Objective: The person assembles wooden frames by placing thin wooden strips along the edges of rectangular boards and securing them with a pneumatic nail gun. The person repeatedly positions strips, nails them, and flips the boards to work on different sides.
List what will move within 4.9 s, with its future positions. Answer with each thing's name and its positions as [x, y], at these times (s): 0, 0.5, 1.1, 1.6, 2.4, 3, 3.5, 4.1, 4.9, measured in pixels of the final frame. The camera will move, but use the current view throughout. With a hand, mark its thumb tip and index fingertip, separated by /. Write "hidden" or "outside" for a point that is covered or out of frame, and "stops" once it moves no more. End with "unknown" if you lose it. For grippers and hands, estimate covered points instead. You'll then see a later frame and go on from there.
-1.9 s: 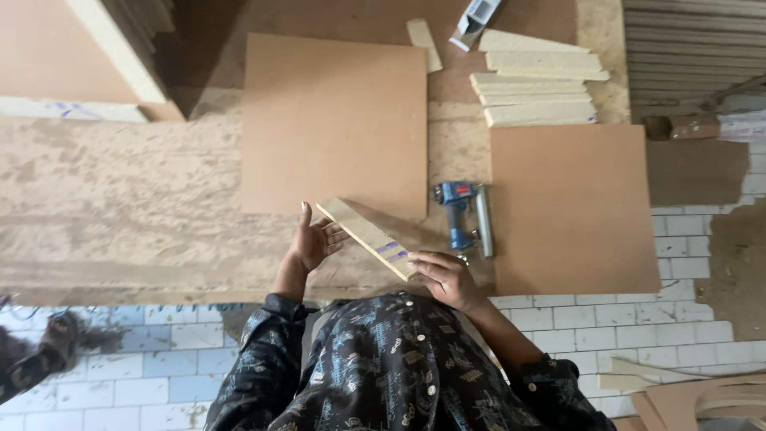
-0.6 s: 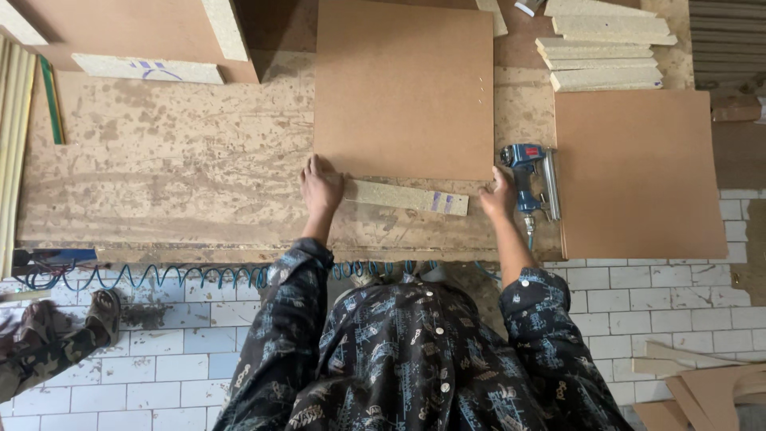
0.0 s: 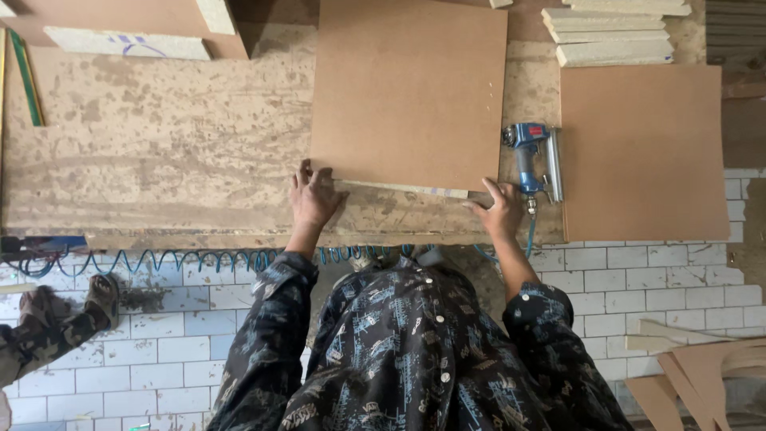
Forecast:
square brown board: [409, 93] [411, 100] [411, 98] [409, 98] [411, 95] [408, 98] [403, 96] [446, 83] [446, 83]
blue pneumatic nail gun: [530, 156] [530, 156] [530, 156] [530, 156] [534, 155] [417, 186] [436, 192] [484, 182] [653, 138]
left hand: [344, 199]/[328, 176] [347, 191]/[331, 179] [343, 188]/[327, 175] [344, 189]/[323, 174] [400, 194]/[395, 161] [399, 197]/[396, 164] [396, 198]/[393, 163] [436, 168]/[443, 168] [508, 105]/[515, 116]
right hand: [466, 210]/[488, 186] [468, 200]/[486, 185] [467, 199]/[488, 184] [469, 199]/[486, 186] [518, 172]/[547, 146] [418, 208]/[423, 201] [436, 210]/[445, 203] [477, 205]/[480, 203] [645, 149]/[625, 137]

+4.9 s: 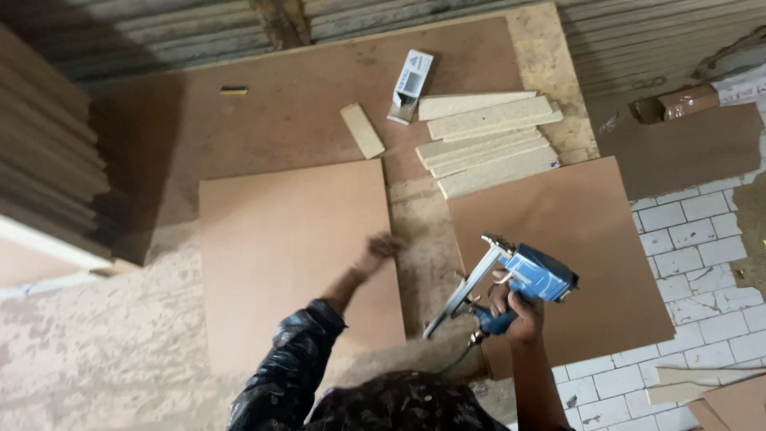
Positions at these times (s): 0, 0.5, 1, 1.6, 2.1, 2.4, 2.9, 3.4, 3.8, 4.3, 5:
square brown board: [299, 266] [299, 266] [299, 266] [299, 266] [299, 266] [299, 266] [299, 266] [299, 266] [299, 266] [299, 266] [314, 243]
blue pneumatic nail gun: [515, 285] [502, 271] [496, 270] [505, 272] [502, 257] [493, 282] [479, 321] [462, 331] [449, 365] [502, 338] [366, 313]
strip of metal staples: hidden hidden hidden hidden [395, 197] [461, 278] [468, 327] hidden hidden hidden hidden
left hand: [396, 234]/[409, 238] [396, 114]/[388, 112] [390, 106]/[386, 104] [386, 110]/[380, 105] [386, 210]/[382, 211] [435, 299]/[430, 296] [441, 349]/[432, 349] [439, 406]/[427, 368] outside/[418, 409] [399, 366]/[385, 320] [330, 338]/[322, 317]
right hand: [511, 296]/[496, 275] [503, 281]/[487, 267] [495, 277]/[482, 263] [506, 277]/[493, 262] [513, 261]/[493, 247] [517, 284]/[492, 269] [503, 324]/[477, 310] [491, 331]/[472, 316] [476, 333]/[453, 328] [508, 351]/[481, 329] [347, 325]/[371, 329]

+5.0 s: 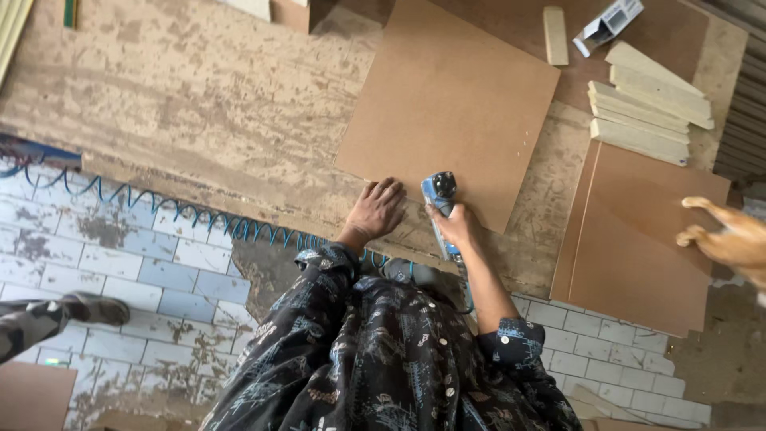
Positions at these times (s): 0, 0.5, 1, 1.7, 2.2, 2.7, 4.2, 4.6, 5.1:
square brown board: [449, 114] [451, 108] [452, 118] [420, 136] [457, 128] [454, 121] [438, 108] [434, 100] [436, 99]
blue pneumatic nail gun: [442, 206] [471, 214] [547, 212] [542, 199] [544, 191] stops
pale wooden strip: [639, 142] [639, 142] [639, 142] [639, 142] [654, 153] [677, 188] [414, 207] [415, 201] [416, 198]
left hand: [402, 212]/[401, 192] [402, 209]/[402, 188] [373, 166]/[358, 144] [367, 204]/[364, 215] [446, 224]/[452, 244] [456, 214]/[460, 232] [357, 194]/[346, 159] [353, 186]/[347, 162] [354, 186]/[347, 168]
right hand: [425, 207]/[438, 223] [456, 212]/[469, 228] [529, 213]/[550, 219] [544, 202]/[556, 199] [622, 142]/[607, 148] [621, 222]/[616, 212] [466, 227]/[495, 207] [466, 221]/[488, 206] [466, 215]/[489, 205]

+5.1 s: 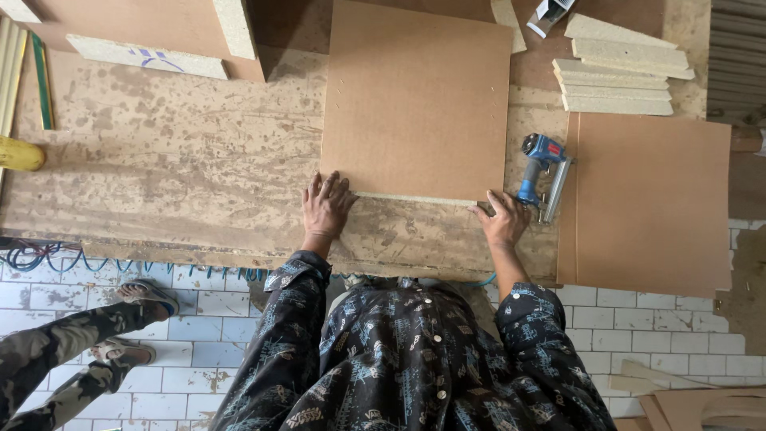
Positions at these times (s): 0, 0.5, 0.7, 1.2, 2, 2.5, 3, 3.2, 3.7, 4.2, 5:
square brown board: [416, 102] [414, 102] [416, 101] [420, 104] [418, 96] [409, 99] [401, 97] [404, 96] [420, 108] [419, 146] outside
blue pneumatic nail gun: [542, 169] [542, 169] [542, 169] [542, 169] [540, 162] [440, 197] [455, 196] [465, 194] [537, 198] [552, 223] [552, 223]
pale wooden strip: [414, 198] [413, 198] hidden hidden hidden hidden hidden hidden hidden hidden outside
left hand: [354, 197]/[345, 181] [355, 196]/[347, 183] [355, 196]/[348, 184] [358, 195]/[351, 184] [406, 194]/[405, 171] [406, 194]/[406, 166] [408, 193]/[407, 163] [408, 192]/[408, 163] [357, 155]/[324, 140] [328, 186]/[327, 183] [230, 113]/[160, 92]
right hand: [470, 209]/[490, 195] [473, 206]/[490, 195] [473, 205]/[491, 195] [474, 205]/[493, 194] [518, 174]/[555, 156] [431, 204]/[437, 207] [440, 203]/[456, 207] [451, 202]/[467, 209] [516, 206]/[546, 192] [492, 208]/[491, 185] outside

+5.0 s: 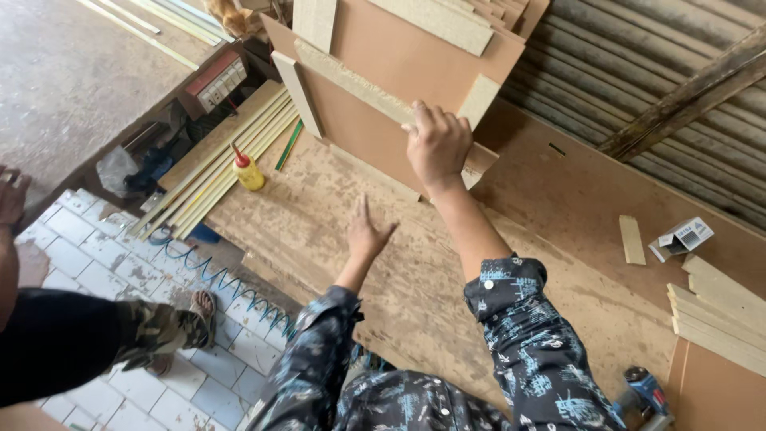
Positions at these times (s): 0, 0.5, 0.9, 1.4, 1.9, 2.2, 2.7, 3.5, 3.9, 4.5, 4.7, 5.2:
square brown board: [365, 120] [397, 105] [437, 113] [376, 165] stops
square brown board: [724, 395] [724, 395] [724, 395] outside outside outside outside [507, 322] [521, 320] stops
pale wooden strip: [353, 81] [430, 50] [430, 50] hidden hidden hidden hidden hidden hidden hidden hidden hidden
pale wooden strip with purple scribble: hidden hidden hidden [705, 372] [705, 372] [686, 369] [491, 362] [462, 379] [468, 376] stops
left hand: [396, 225]/[361, 193] [426, 224]/[396, 186] [439, 218]/[423, 176] [467, 297]/[462, 256] [627, 346]/[637, 315] [619, 342]/[626, 318] [431, 339]/[444, 316] [406, 350]/[394, 339] [409, 361]/[399, 313] [413, 346]/[404, 318] [417, 344]/[404, 321] [416, 340]/[404, 318]
right hand: [407, 124]/[415, 105] [430, 215]/[453, 181] outside outside outside outside outside [525, 396]/[541, 372] [523, 422]/[546, 392] [519, 411]/[547, 401] stops

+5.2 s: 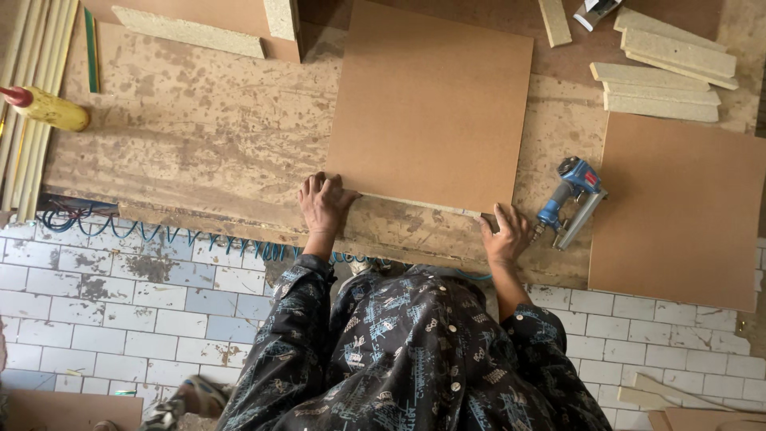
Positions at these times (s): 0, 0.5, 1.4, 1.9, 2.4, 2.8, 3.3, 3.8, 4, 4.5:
square brown board: [431, 110] [434, 113] [423, 113] [415, 110] [418, 104] [422, 121] [432, 118] [395, 130] [399, 125] [397, 115]
blue pneumatic nail gun: [571, 198] [571, 198] [566, 202] [434, 204] [466, 207] [535, 208] [546, 213] stops
left hand: [358, 195]/[338, 178] [363, 197]/[344, 185] [397, 207]/[387, 178] [393, 202]/[385, 177] [394, 201]/[386, 175] [365, 173]/[330, 152] [356, 171]/[363, 187] [409, 222]/[418, 230] [435, 213]/[441, 225] [436, 208]/[441, 223]
right hand: [479, 219]/[498, 206] [482, 219]/[500, 211] [532, 203]/[546, 205] [427, 220]/[435, 216] [453, 222]/[464, 220] [511, 222]/[534, 216] [472, 238]/[474, 223] [495, 170]/[493, 142] [590, 121]/[597, 89] [630, 113]/[628, 76]

